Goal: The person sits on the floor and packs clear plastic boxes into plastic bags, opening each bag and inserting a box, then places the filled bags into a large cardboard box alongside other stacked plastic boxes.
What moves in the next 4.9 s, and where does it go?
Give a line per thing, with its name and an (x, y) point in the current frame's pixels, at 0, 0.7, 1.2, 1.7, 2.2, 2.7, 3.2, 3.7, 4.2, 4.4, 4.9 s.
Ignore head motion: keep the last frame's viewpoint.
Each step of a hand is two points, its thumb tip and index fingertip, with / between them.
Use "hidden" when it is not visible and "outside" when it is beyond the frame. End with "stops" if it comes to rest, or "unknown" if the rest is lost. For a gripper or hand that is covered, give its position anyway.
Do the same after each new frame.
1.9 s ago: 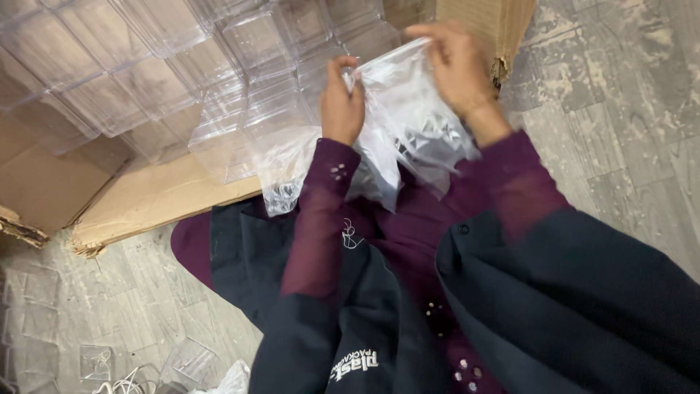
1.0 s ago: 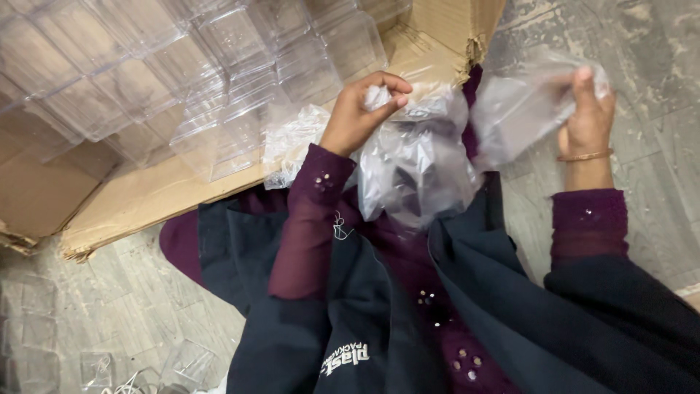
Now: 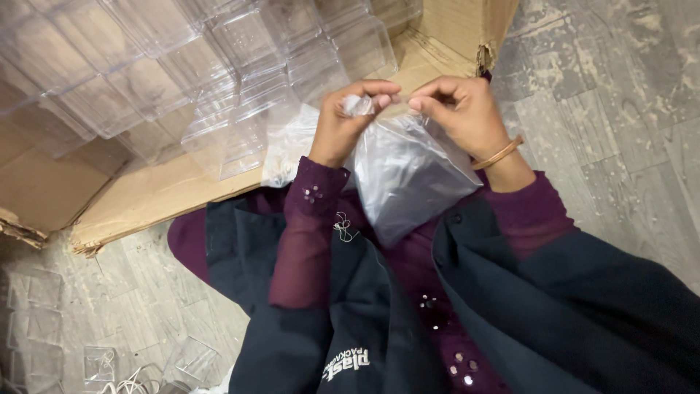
bunch of clear plastic bags: (407, 186) (318, 212) (340, 205) (342, 202) (364, 201) (378, 195) (388, 154) (380, 146) (356, 154) (352, 164) (334, 169)
clear plastic bag: (413, 148) (315, 157) (377, 163) (440, 171) (440, 147) (429, 136) (531, 126) hidden hidden hidden hidden
clear plastic box: hidden hidden (356, 128) (379, 146) (404, 139) (418, 139) (523, 133) hidden hidden hidden hidden
clear plastic bag: hidden hidden hidden hidden hidden hidden hidden (428, 162) (391, 139) (390, 118) (361, 111)
left hand: (389, 101)/(393, 90) (256, 137)/(247, 124) (314, 124)/(317, 109) (330, 133)/(344, 123) (353, 128)/(354, 126) (359, 115)/(357, 120) (397, 74)/(396, 67) (377, 85)/(378, 60) (348, 90)/(360, 62) (349, 87)/(356, 76) (336, 91)/(344, 88)
right hand: (413, 99)/(411, 95) (302, 94)/(289, 88) (388, 108)/(376, 85) (401, 111)/(400, 106) (421, 93)/(422, 87) (420, 102)/(417, 87) (539, 92)/(540, 97) outside (383, 89)/(382, 74) (383, 98)/(394, 91) (356, 100)/(355, 83)

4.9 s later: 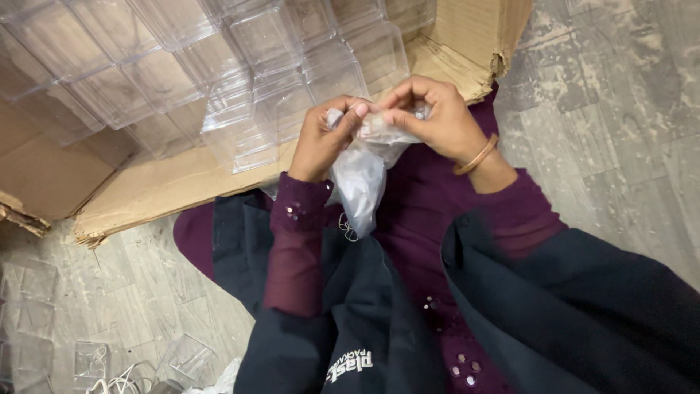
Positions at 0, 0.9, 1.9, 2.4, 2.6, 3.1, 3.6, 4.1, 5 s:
bunch of clear plastic bags: (358, 184) (335, 178) (381, 175) (388, 173) (391, 173) (386, 161) (379, 152) (379, 170) (283, 223)
clear plastic bag: (388, 129) (355, 133) (421, 115) (404, 188) (524, 126) (560, 26) hidden hidden hidden
clear plastic box: hidden hidden hidden (409, 208) (514, 137) (560, 26) hidden hidden hidden
clear plastic bag: hidden hidden hidden hidden hidden hidden hidden (377, 133) (277, 166)
left hand: (366, 108)/(373, 105) (317, 97)/(322, 108) (367, 97)/(375, 93) (417, 79)/(410, 90) (404, 86)/(406, 88) (374, 70)/(391, 78) (340, 63)/(374, 69) (361, 98)/(353, 103) (213, 140)/(206, 137)
right hand: (385, 118)/(384, 101) (346, 101)/(341, 90) (452, 82)/(445, 78) (429, 151)/(411, 150) (562, 91)/(541, 92) (599, 31)/(599, 25) (382, 115)/(384, 86) (394, 100)/(391, 101) (270, 106)/(243, 91)

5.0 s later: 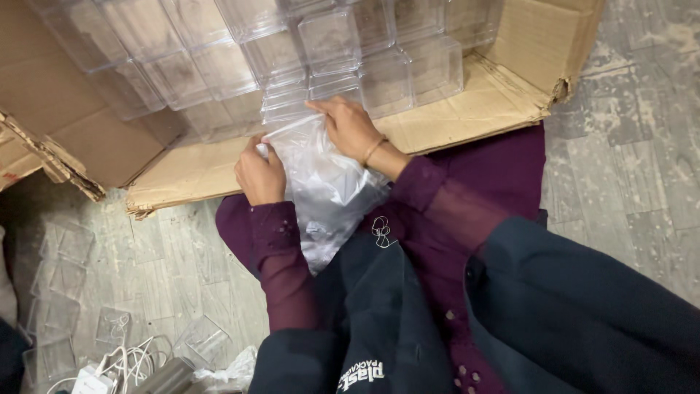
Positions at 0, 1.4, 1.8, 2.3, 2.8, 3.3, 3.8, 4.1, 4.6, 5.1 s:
bunch of clear plastic bags: (319, 224) (463, 179) (460, 182) (434, 197) (358, 204) (356, 206) (419, 217) (428, 207) (444, 187) (446, 180)
clear plastic bag: (323, 170) (565, 163) hidden hidden hidden hidden hidden hidden hidden hidden
clear plastic box: (290, 118) (559, 166) hidden hidden hidden hidden hidden hidden hidden hidden
clear plastic bag: hidden hidden hidden (441, 158) (368, 143) (362, 146) (482, 187) (475, 208) (596, 88) hidden
clear plastic box: hidden hidden hidden hidden hidden (351, 107) (469, 157) (477, 225) (593, 87) hidden
left hand: (266, 137)/(260, 134) (476, 96)/(485, 99) (460, 92)/(475, 112) (440, 118)/(442, 123) (329, 108)/(319, 115) (323, 114)/(319, 98) (436, 130)/(432, 139) (495, 110)/(484, 123) (449, 93)/(464, 102) (436, 89)/(458, 93)
right hand: (325, 112)/(303, 95) (609, 125)/(601, 134) (596, 79)/(580, 71) (464, 122)/(460, 123) (394, 82)/(393, 80) (391, 104)/(373, 82) (495, 143)/(479, 139) (538, 188)/(498, 168) (663, 75)/(641, 73) (458, 131)/(460, 103)

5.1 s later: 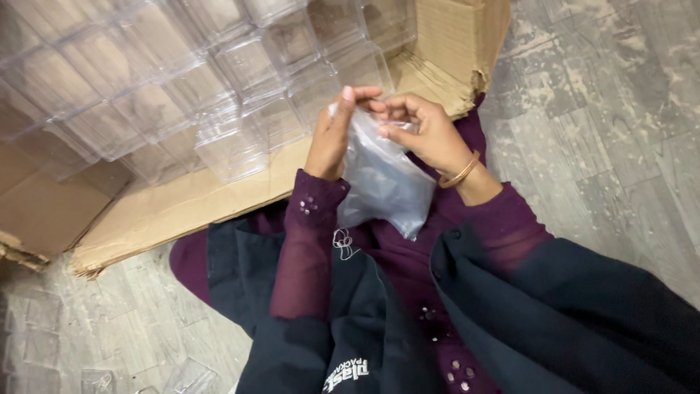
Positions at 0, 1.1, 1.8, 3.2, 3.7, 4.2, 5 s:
bunch of clear plastic bags: (383, 181) (370, 172) (387, 205) (394, 200) (345, 191) (357, 184) (387, 180)
clear plastic bag: hidden (380, 111) (437, 163) hidden hidden hidden hidden
clear plastic box: hidden (354, 68) (431, 144) hidden hidden hidden hidden
clear plastic bag: hidden hidden hidden (407, 162) (371, 166) (354, 128) (432, 198)
clear plastic box: hidden hidden hidden hidden hidden (334, 98) (434, 220)
left hand: (353, 95)/(378, 93) (337, 88)/(332, 70) (399, 115)/(391, 120) (400, 117)/(402, 106) (313, 119)/(313, 131) (304, 102)/(304, 89) (434, 95)/(431, 99)
right hand: (382, 132)/(379, 104) (384, 43)/(368, 37) (450, 130)/(441, 126) (428, 122)/(429, 120) (406, 89)/(403, 113) (371, 89)/(363, 72) (457, 169)/(429, 166)

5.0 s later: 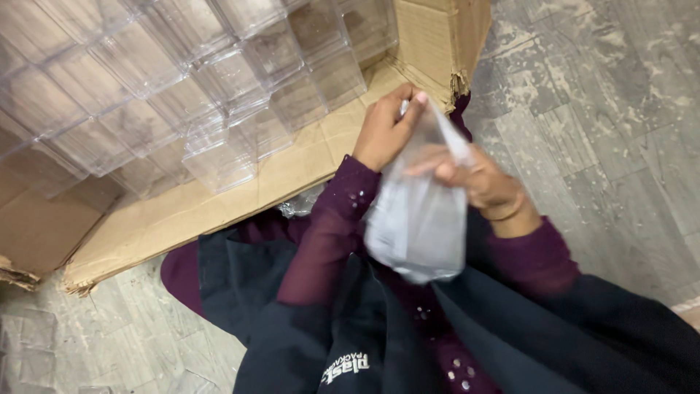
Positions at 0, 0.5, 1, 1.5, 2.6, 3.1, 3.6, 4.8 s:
bunch of clear plastic bags: (377, 185) (400, 182) (391, 195) (375, 214) (274, 225) (310, 268) (220, 271) (281, 236)
clear plastic bag: (421, 202) (513, 61) hidden hidden hidden hidden hidden hidden
clear plastic box: (424, 224) (510, 53) hidden hidden hidden hidden hidden hidden
clear plastic bag: hidden hidden (396, 157) (372, 171) (248, 169) (299, 197) (399, 127) hidden
clear plastic box: hidden hidden hidden hidden (223, 140) (282, 192) (396, 147) hidden
left hand: (419, 100)/(417, 104) (381, 84)/(411, 92) (392, 118)/(395, 105) (347, 135)/(352, 131) (197, 148)/(193, 145) (244, 195)/(250, 193) (131, 216)/(141, 211) (233, 160)/(239, 156)
right hand: (442, 173)/(417, 171) (557, 79)/(549, 79) (412, 121)/(416, 111) (392, 122)/(388, 119) (250, 121)/(228, 118) (286, 155)/(291, 161) (428, 101)/(405, 67) (242, 171)/(240, 163)

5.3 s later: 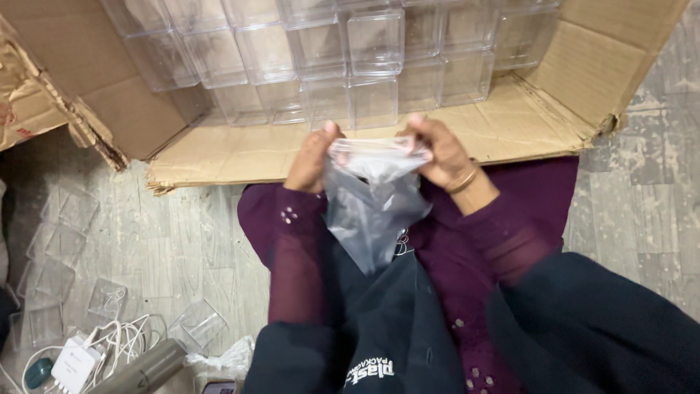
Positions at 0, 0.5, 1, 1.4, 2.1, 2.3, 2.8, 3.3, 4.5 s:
bunch of clear plastic bags: (370, 224) (367, 191) (381, 219) (394, 206) (424, 176) (426, 177) (397, 186) (383, 192) (389, 222)
clear plastic bag: (377, 175) (386, 119) (414, 167) (390, 205) (650, 116) hidden hidden hidden hidden
clear plastic box: hidden (372, 96) (381, 142) (399, 222) (651, 113) hidden hidden hidden hidden
clear plastic bag: hidden hidden hidden hidden hidden hidden (404, 154) (382, 157) (432, 199)
clear plastic box: hidden hidden hidden hidden hidden hidden hidden (328, 103) (406, 175)
left hand: (333, 129)/(343, 147) (342, 95)/(346, 78) (350, 131)/(347, 123) (365, 110)/(356, 115) (411, 131)/(417, 94) (418, 140)/(433, 96) (375, 154)/(380, 101) (354, 129)/(359, 129) (369, 156)/(380, 156)
right hand: (414, 118)/(408, 136) (404, 87)/(388, 76) (415, 128)/(403, 117) (408, 162)/(373, 160) outside/(698, 123) (676, 68)/outside (429, 132)/(421, 117) (389, 117)/(387, 118) (435, 149)/(428, 143)

